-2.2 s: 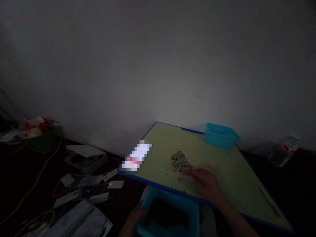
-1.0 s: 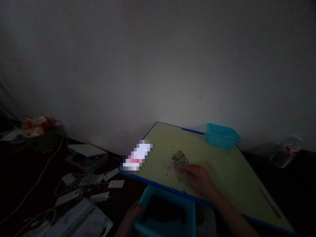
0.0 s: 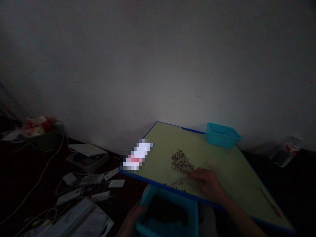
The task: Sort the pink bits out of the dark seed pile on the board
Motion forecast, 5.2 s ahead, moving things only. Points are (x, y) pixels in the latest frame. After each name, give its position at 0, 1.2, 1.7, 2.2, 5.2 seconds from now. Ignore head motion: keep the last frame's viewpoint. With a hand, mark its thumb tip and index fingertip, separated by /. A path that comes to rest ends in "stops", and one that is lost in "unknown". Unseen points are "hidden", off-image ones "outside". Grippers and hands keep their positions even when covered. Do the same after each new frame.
clear plastic card with pink pattern: (180, 180) (218, 188) (206, 192) (197, 184) (184, 154)
blue plastic tub holding dark seeds: (168, 212) hidden hidden (179, 216) hidden
right hand: (193, 175)/(186, 179) (230, 193)/(223, 190) (215, 195)/(208, 192) (205, 186)/(199, 184) (190, 157)/(186, 152)

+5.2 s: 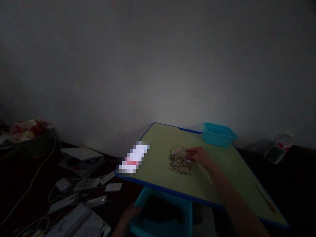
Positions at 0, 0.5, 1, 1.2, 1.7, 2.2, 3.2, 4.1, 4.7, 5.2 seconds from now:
clear plastic card with pink pattern: (181, 154) (179, 162) (178, 167) (179, 168) (178, 171) (177, 171) (176, 173) (180, 173) (181, 171) (175, 173)
right hand: (188, 157)/(184, 153) (185, 164)/(182, 160) (185, 170)/(180, 165) (184, 171)/(180, 166) (184, 173)/(179, 168) (183, 175)/(178, 170) (182, 176)/(177, 171) (187, 175)/(181, 171) (188, 172)/(182, 168) (183, 174)/(176, 170)

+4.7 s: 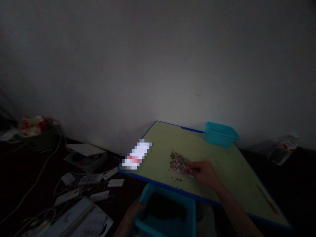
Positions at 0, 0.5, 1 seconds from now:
clear plastic card with pink pattern: (183, 169) (177, 171) (176, 180)
right hand: (189, 170)/(184, 166) (185, 172)/(178, 168) (185, 183)/(178, 178)

